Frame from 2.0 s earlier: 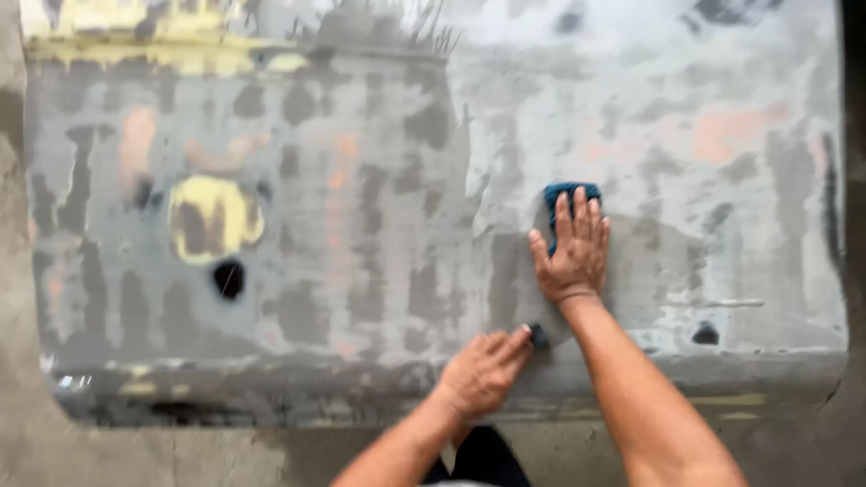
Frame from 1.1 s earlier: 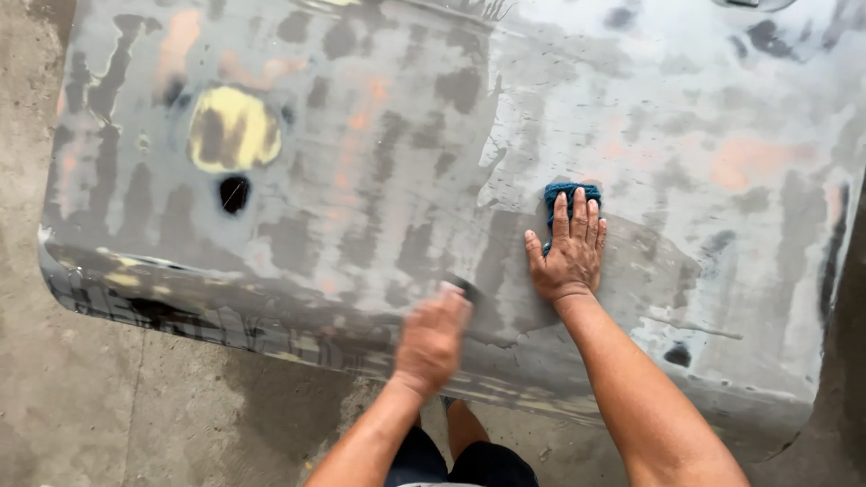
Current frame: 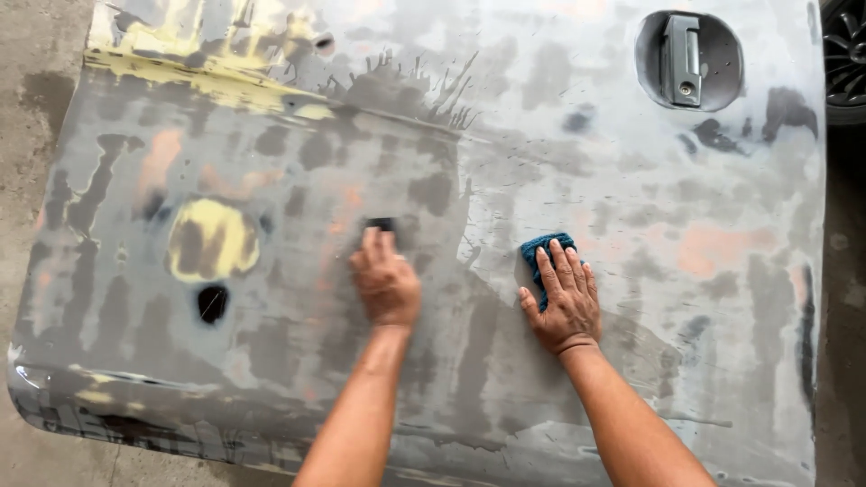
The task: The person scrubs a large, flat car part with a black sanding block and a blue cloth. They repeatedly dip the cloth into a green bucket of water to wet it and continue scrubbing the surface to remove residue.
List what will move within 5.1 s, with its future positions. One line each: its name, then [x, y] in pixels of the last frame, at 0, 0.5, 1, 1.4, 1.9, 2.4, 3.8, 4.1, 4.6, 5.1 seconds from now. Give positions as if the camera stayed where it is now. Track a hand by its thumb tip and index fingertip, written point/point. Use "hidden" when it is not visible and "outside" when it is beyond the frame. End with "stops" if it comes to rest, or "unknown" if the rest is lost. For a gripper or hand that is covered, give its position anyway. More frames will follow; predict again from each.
black sanding block: [380, 230] [481, 229] [511, 200] [499, 156] [391, 169] [343, 275] [565, 233] [453, 141] [418, 176] [474, 267]
blue cloth: [547, 260] [544, 256] [543, 256] [544, 256] [573, 256] [434, 155] [617, 241] [620, 241] [623, 237] [616, 234]
left hand: [405, 260]/[398, 234] [458, 261]/[479, 235] [477, 218]/[501, 200] [471, 190]/[497, 167] [397, 204]/[394, 175] [348, 308]/[343, 279] [540, 256]/[557, 238] [456, 175]/[456, 147] [423, 212]/[416, 182] [449, 302]/[465, 274]
right hand: [524, 288]/[541, 247] [526, 287]/[538, 247] [523, 290]/[538, 250] [524, 291]/[539, 251] [537, 280]/[569, 243] [415, 197]/[427, 155] [579, 256]/[615, 227] stops

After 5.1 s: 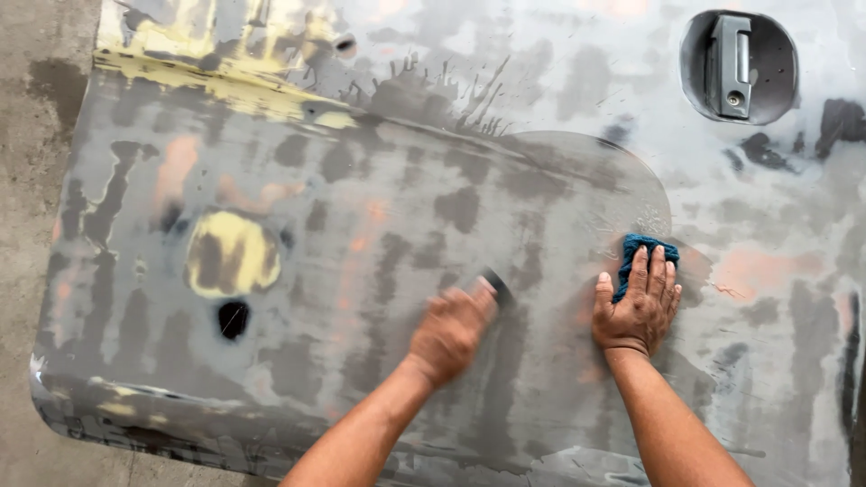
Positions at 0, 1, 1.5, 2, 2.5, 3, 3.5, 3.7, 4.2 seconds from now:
black sanding block: [494, 287] [478, 361] [421, 364] [377, 370] [219, 394] [419, 447] [413, 450] [299, 409] [295, 420]
blue cloth: [647, 258] [650, 258] [643, 259] [574, 317] [296, 356] [516, 382] [496, 354] stops
left hand: [467, 322]/[484, 294] [447, 391]/[469, 370] [398, 396]/[418, 371] [361, 401]/[370, 385] [243, 415]/[231, 390] [390, 467]/[409, 446] [392, 478]/[407, 459] [303, 436]/[302, 412] [306, 446]/[298, 425]
right hand: [605, 277]/[644, 246] [610, 276]/[650, 247] [604, 277]/[645, 246] [536, 341]/[573, 303] [289, 400]/[286, 357] [482, 403]/[512, 368] [459, 376]/[494, 340] stops

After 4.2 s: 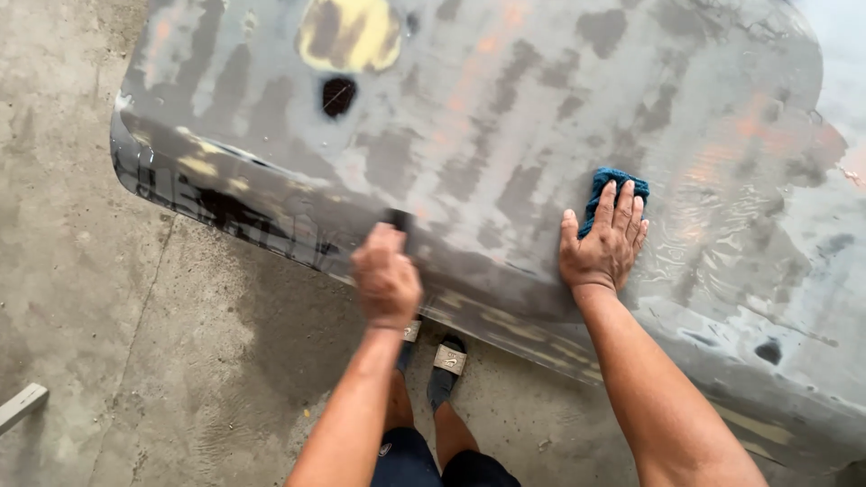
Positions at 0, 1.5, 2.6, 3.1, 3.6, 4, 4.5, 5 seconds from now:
black sanding block: [396, 223] [367, 212] [342, 150] [377, 134] [378, 111] [479, 142] [350, 169] [324, 186]
blue cloth: [616, 193] [614, 193] [624, 193] [618, 195] [624, 199] [613, 197] [601, 65] [361, 171]
left hand: [402, 253]/[399, 228] [372, 238]/[367, 219] [353, 178]/[341, 152] [386, 164]/[376, 136] [408, 148]/[408, 122] [455, 174]/[478, 153] [358, 198]/[351, 170] [331, 200]/[315, 179]
right hand: [569, 215]/[614, 184] [569, 214]/[614, 183] [578, 212]/[622, 182] [575, 211]/[617, 183] [579, 218]/[621, 186] [572, 216]/[613, 185] [556, 95]/[593, 54] [373, 215]/[349, 177]

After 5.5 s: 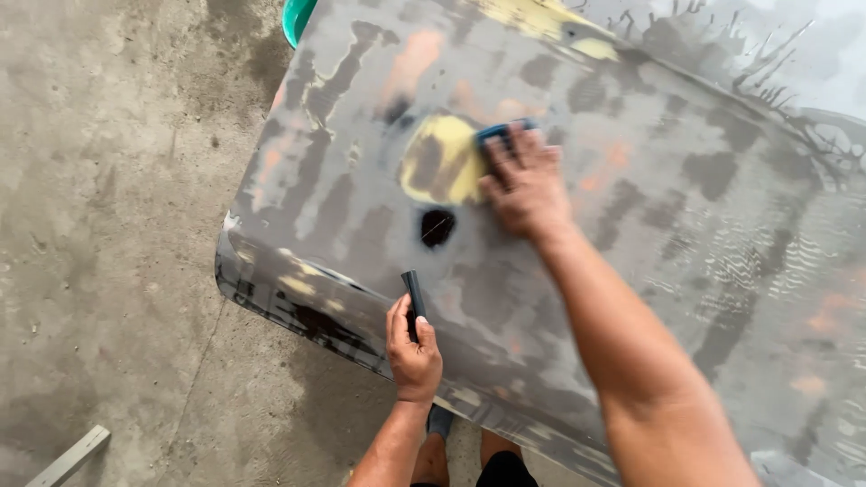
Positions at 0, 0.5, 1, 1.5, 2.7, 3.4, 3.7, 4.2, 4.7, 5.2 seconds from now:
black sanding block: [414, 303] [428, 314] [490, 276] [510, 280] [562, 319] [663, 293] [779, 384] [784, 289] [798, 230] [819, 183]
blue cloth: [505, 141] [549, 329] [601, 316] [818, 380] [768, 384] outside outside outside outside outside
left hand: [421, 316]/[409, 293] [409, 321]/[413, 300] [488, 296]/[483, 260] [516, 304]/[515, 270] [559, 340]/[556, 317] [674, 325]/[677, 298] [728, 384]/[769, 380] [741, 310]/[779, 296] [770, 263]/[794, 239] [826, 221]/[824, 190]
right hand: [485, 182]/[496, 139] [549, 368]/[545, 333] [589, 320]/[601, 336] [814, 382]/[832, 385] [759, 416]/[767, 376] outside outside outside stops

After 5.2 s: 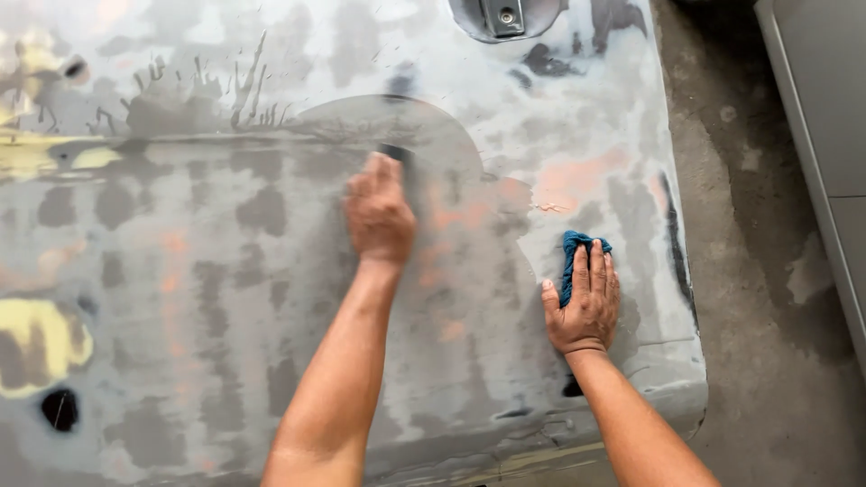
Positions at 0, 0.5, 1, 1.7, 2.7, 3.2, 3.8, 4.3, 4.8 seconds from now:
black sanding block: [392, 158] [426, 134] [308, 149] [514, 335] [462, 419] [272, 475] [126, 480] outside outside
blue cloth: [582, 257] [582, 259] [582, 258] [573, 255] [521, 289] [315, 403] [266, 396] [158, 431] [220, 411]
left hand: [417, 187]/[403, 160] [447, 180]/[435, 139] [329, 180]/[313, 155] [488, 371]/[502, 339] [443, 454]/[454, 423] outside/[271, 482] outside/[123, 485] outside/[144, 486] outside
right hand: [547, 282]/[584, 245] [550, 284]/[584, 247] [549, 288]/[584, 251] [557, 298]/[583, 258] [505, 349]/[524, 305] [302, 484]/[287, 446] outside/[207, 447] outside [190, 482]/[152, 474]

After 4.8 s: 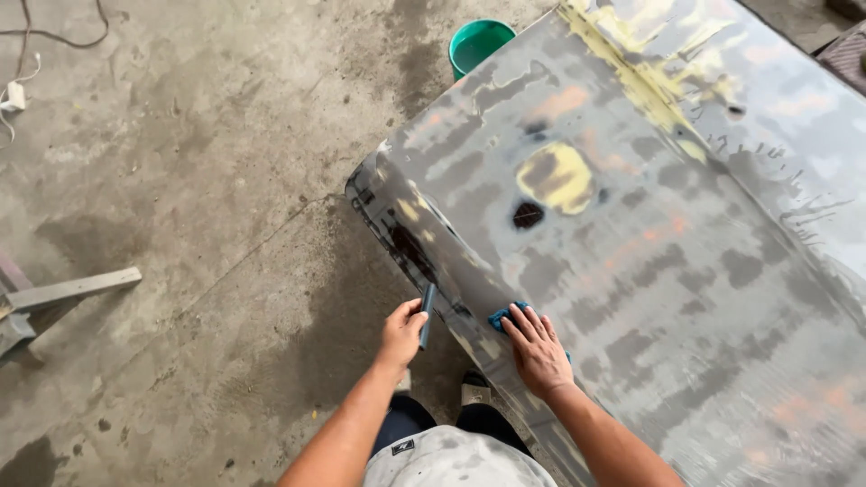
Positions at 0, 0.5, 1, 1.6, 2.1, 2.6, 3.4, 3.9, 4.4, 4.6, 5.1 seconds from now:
black sanding block: [426, 315] [391, 244] [347, 177] [385, 130] [388, 68] [431, 27] [472, 43] [499, 91] hidden hidden hidden
blue cloth: [509, 318] [482, 242] [480, 220] [454, 209] [455, 99] [470, 65] [525, 48] [525, 48] [510, 42] [502, 49] [502, 80]
left hand: [424, 314]/[427, 303] [388, 240]/[397, 232] [343, 172]/[356, 168] [382, 124]/[394, 127] [388, 61]/[398, 67] [430, 21]/[439, 27] [475, 37]/[480, 43] [497, 90]/[502, 92] [489, 96]/[490, 104] [487, 81]/[491, 84] [491, 88]/[493, 92]
right hand: [513, 344]/[506, 317] [474, 226]/[477, 221] [451, 201]/[459, 197] [460, 168]/[466, 175] [453, 62]/[466, 55] [476, 18]/[482, 13] [470, 84]/[473, 90] [495, 95]/[507, 98] [482, 78]/[486, 78] [494, 74]/[496, 81] [499, 103]/[504, 112]

